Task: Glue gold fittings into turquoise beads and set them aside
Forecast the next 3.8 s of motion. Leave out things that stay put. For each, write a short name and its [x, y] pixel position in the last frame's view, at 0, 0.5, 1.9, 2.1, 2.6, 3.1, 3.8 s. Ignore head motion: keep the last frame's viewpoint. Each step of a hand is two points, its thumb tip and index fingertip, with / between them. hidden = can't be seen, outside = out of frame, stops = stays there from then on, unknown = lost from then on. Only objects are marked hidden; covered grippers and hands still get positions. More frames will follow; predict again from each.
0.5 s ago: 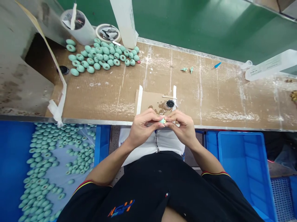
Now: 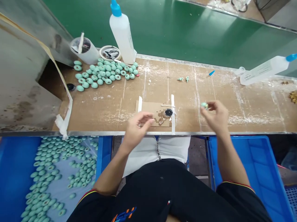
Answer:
turquoise bead with gold fitting: [204, 105] hidden [241, 100] stops
turquoise oval bead: [95, 85] [95, 85] [130, 116] [132, 115] [137, 120] [140, 118] [136, 119]
small gold and turquoise fitting: [181, 79] [181, 79] [193, 93] [189, 99] [189, 98] [166, 114] [160, 115]
left hand: [153, 120]/[152, 117] [97, 94]/[95, 93] [138, 117]/[132, 112] [140, 118]/[137, 112] [143, 122]/[140, 115] [146, 120]/[145, 115] [146, 121]/[144, 115]

